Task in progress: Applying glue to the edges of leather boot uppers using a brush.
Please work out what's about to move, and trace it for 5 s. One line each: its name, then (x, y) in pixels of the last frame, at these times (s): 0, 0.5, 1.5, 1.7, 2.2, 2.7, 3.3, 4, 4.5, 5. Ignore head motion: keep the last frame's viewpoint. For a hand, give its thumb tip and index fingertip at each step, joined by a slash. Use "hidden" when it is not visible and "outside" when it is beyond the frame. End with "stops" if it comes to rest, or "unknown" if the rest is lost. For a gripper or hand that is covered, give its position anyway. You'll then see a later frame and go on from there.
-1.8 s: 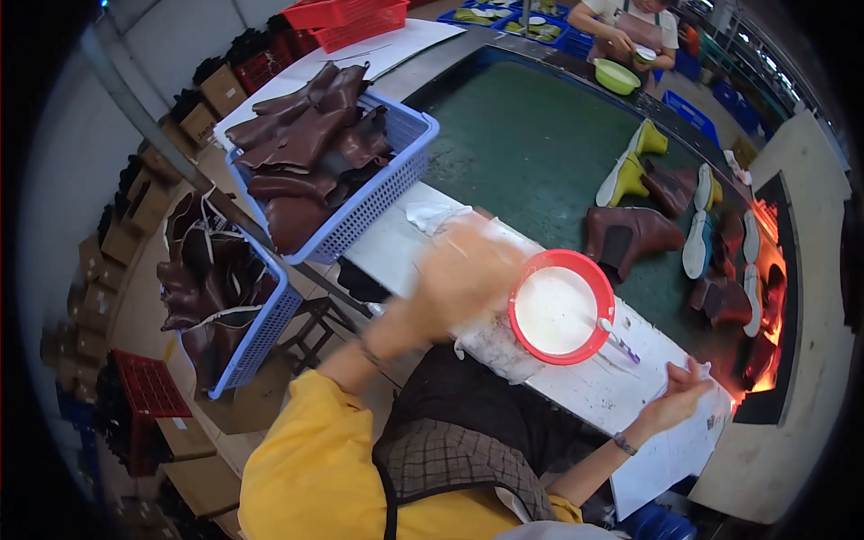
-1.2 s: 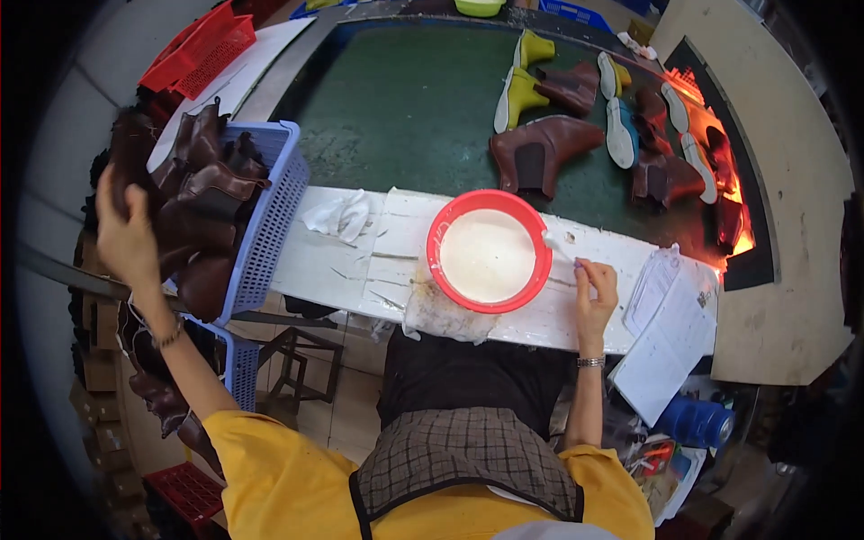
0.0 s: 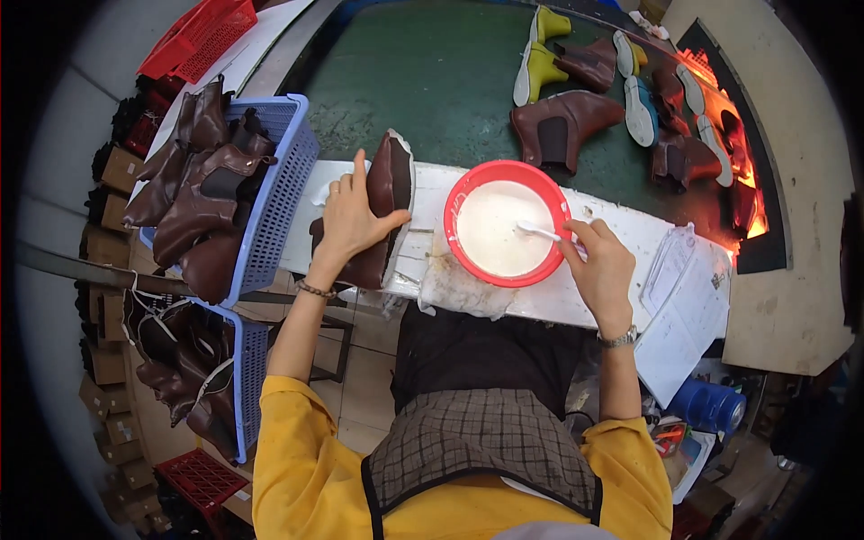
white and purple toothbrush: (548, 235) (551, 215) (550, 233) (549, 225) (519, 219) (548, 206) (522, 253) (523, 219) (534, 214) (476, 229)
brown leather boot upper: (378, 209) (397, 269) (387, 207) (383, 209) (429, 208) (444, 208) (441, 151) (401, 259) (431, 278) (487, 323)
left hand: (397, 216)/(358, 153) (407, 243)/(400, 235) (391, 279)/(359, 197) (382, 273)/(358, 203) (402, 288)/(390, 219) (417, 285)/(403, 212) (417, 213)/(399, 144) (323, 327)/(360, 241) (345, 334)/(381, 239) (405, 348)/(462, 326)
right hand: (565, 245)/(568, 233) (568, 225)/(566, 211) (564, 236)/(569, 232) (569, 236)/(574, 233) (535, 234)/(537, 220) (566, 217)/(571, 204) (537, 267)/(541, 249) (546, 225)/(549, 211) (554, 222)/(554, 207) (506, 221)/(502, 208)

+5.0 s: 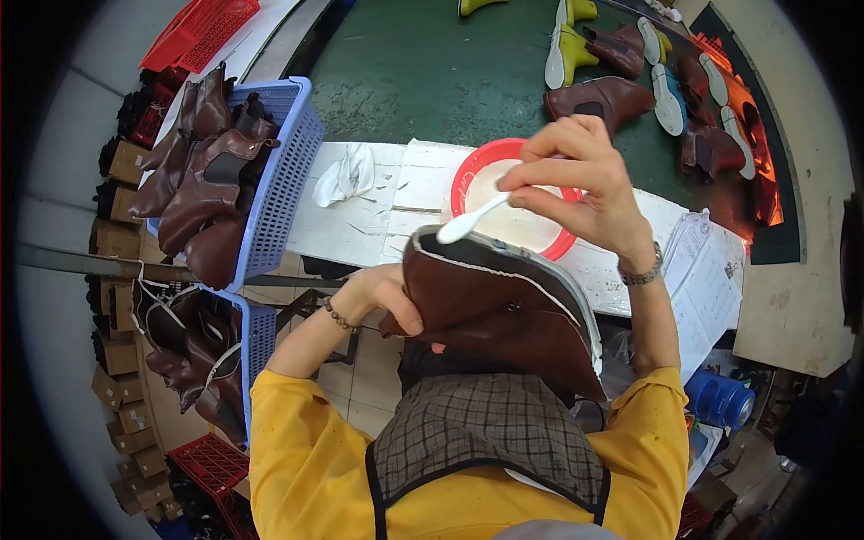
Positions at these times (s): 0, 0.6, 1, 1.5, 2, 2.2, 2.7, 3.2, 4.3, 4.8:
white and purple toothbrush: (483, 211) (603, 171) (621, 178) (628, 174) (618, 176) (622, 175) (570, 195) (571, 205) (562, 211) (554, 201)
brown leather boot upper: (497, 308) (424, 152) (499, 44) (517, 31) stops
brown leather boot upper: hidden hidden hidden hidden (140, 385) (126, 381) (393, 203) (401, 244) (418, 185) (396, 169)
left hand: (412, 334)/(470, 310) (366, 212)/(416, 172) (488, 74)/(480, 32) (202, 222)/(199, 204) (126, 392)/(132, 404) (101, 386)/(105, 387) (419, 193)/(373, 133) (395, 224)/(398, 200) (415, 244)/(379, 159) (354, 229)/(355, 177)
right hand: (516, 202)/(512, 189) (601, 190)/(601, 182) (619, 189)/(612, 192) (626, 182)/(620, 186) (619, 188)/(612, 188) (622, 191)/(615, 189) (589, 205)/(587, 198) (586, 221)/(587, 211) (575, 216)/(576, 209) (571, 214)/(573, 201)

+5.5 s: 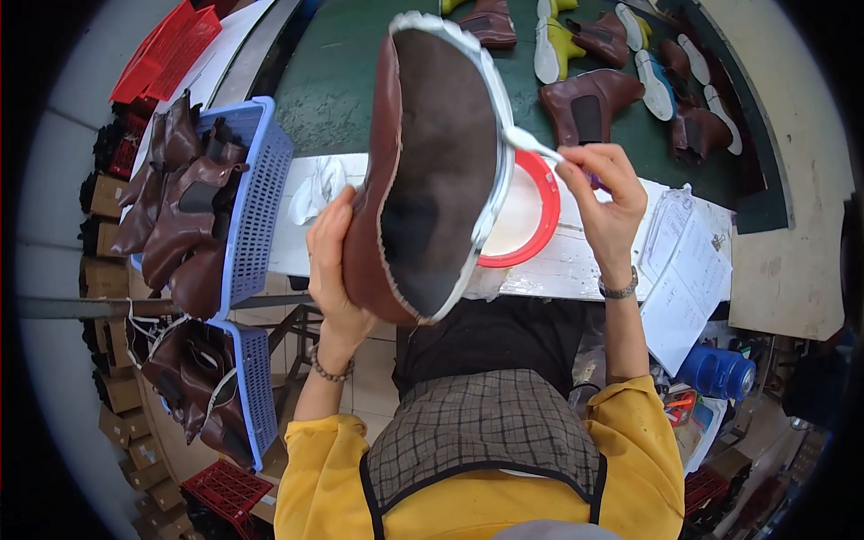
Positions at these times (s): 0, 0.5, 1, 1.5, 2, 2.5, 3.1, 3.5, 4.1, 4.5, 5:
white and purple toothbrush: (547, 153) (504, 248) (533, 192) (519, 213) (506, 196) (468, 195) (598, 169) (599, 168) (595, 169) (600, 164) (544, 205)
brown leather boot upper: (425, 175) (418, 143) (367, 218) (388, 250) (452, 265) (478, 296) (393, 116) (473, 74) (493, 78) stops
brown leather boot upper: (185, 213) (185, 213) (185, 213) (185, 213) (185, 213) (185, 213) (185, 213) (185, 213) (197, 196) (248, 182) (384, 222)
left hand: (387, 252)/(347, 207) (390, 189)/(363, 155) (300, 257)/(298, 233) (304, 247)/(309, 233) (375, 282)/(386, 248) (397, 298)/(418, 282) (357, 183)/(358, 182) (462, 111)/(452, 112) (180, 207)/(161, 204) (246, 227)/(260, 213) (415, 222)/(384, 163)
right hand: (559, 173)/(564, 157) (523, 260)/(527, 240) (553, 198)/(558, 194) (542, 217)/(542, 202) (533, 196)/(532, 182) (506, 190)/(501, 171) (595, 179)/(590, 176) (600, 182)/(597, 177) (600, 181)/(594, 185) (601, 177)/(593, 176) (558, 208)/(560, 202)

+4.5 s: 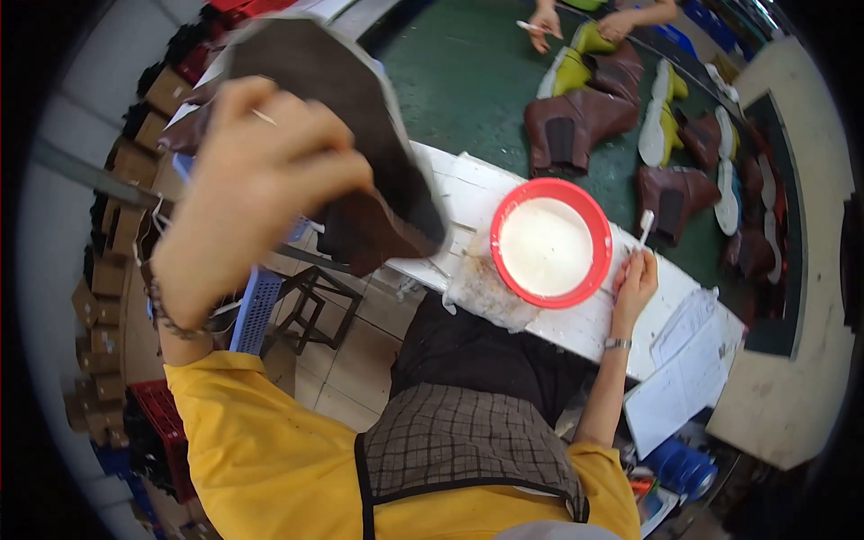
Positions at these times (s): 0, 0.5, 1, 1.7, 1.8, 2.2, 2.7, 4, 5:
white and purple toothbrush: (641, 240) (585, 262) (574, 249) (582, 233) (580, 247) (577, 261) (601, 250) (560, 253) (563, 250)
brown leather boot upper: (344, 142) (435, 226) (430, 271) (440, 198) (429, 187) (422, 203) (419, 176) (474, 144) (438, 276)
left hand: (325, 184)/(344, 177) (463, 236)/(455, 172) (431, 244)/(430, 229) (434, 167)/(431, 146) (432, 168)/(418, 131) (414, 285)/(402, 184) (396, 237)/(392, 183) (439, 212)/(424, 150) (361, 298)/(396, 242)
right hand: (639, 252)/(632, 249) (595, 268)/(599, 264) (592, 256)/(597, 245) (591, 254)/(594, 245) (593, 255)/(596, 250) (586, 269)/(592, 264) (609, 269)/(613, 263) (574, 269)/(578, 261) (583, 260)/(586, 248)

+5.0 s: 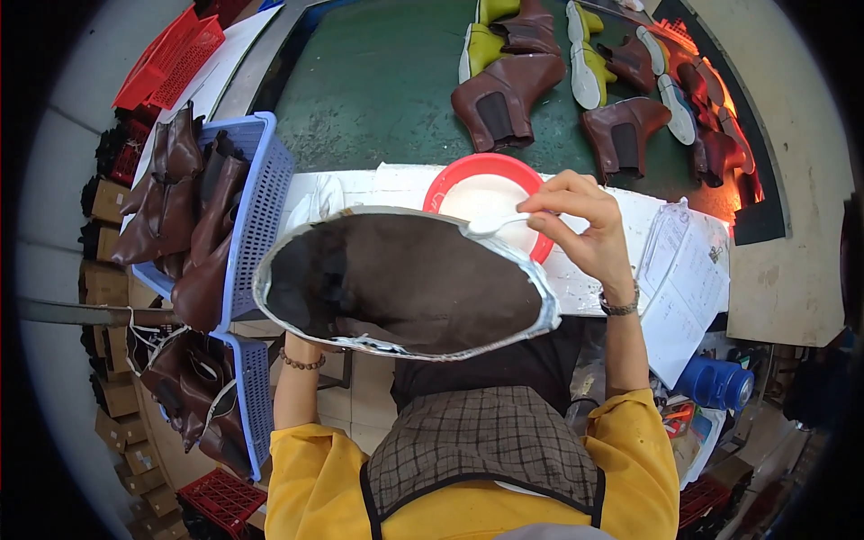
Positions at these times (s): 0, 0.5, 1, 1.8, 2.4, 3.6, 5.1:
white and purple toothbrush: (508, 220) (479, 223) (521, 217) (583, 164) (582, 172) hidden (575, 163)
brown leather boot upper: (405, 283) (472, 307) (415, 282) (396, 90) (442, 29) stops
brown leather boot upper: (224, 432) (224, 432) (224, 432) (224, 432) hidden (217, 424) (347, 213)
left hand: (340, 329)/(355, 264) (388, 336)/(427, 315) (358, 285)/(332, 246) (386, 139)/(387, 108) (461, 99)/(439, 74) (198, 417)/(186, 430) (370, 288)/(348, 240)
right hand: (532, 223)/(531, 210) (510, 214)/(505, 200) (536, 222)/(533, 207) (583, 176)/(578, 178) (575, 184)/(574, 183) unknown

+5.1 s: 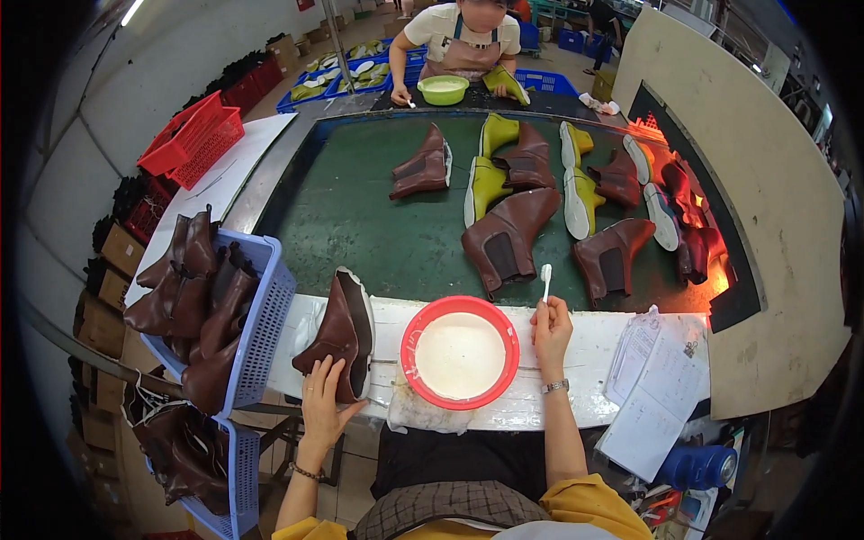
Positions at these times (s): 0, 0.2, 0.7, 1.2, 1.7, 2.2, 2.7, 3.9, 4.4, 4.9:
white and purple toothbrush: (545, 290) (546, 291) (548, 293) (503, 341) (475, 332) (461, 334) (468, 356) (484, 343) (482, 328) (447, 384)
brown leather boot upper: (340, 335) (347, 337) (341, 336) (365, 365) (385, 386) (389, 407) (370, 362) (381, 326) (398, 313) (380, 285)
left hand: (357, 403)/(339, 362) (356, 381)/(320, 340) (343, 327)/(312, 286) (355, 346)/(354, 327) (377, 352)/(381, 333) (389, 382)/(398, 354) (352, 334)/(352, 314) (360, 391)/(334, 345) (387, 388)/(340, 336) (379, 339)/(334, 312)

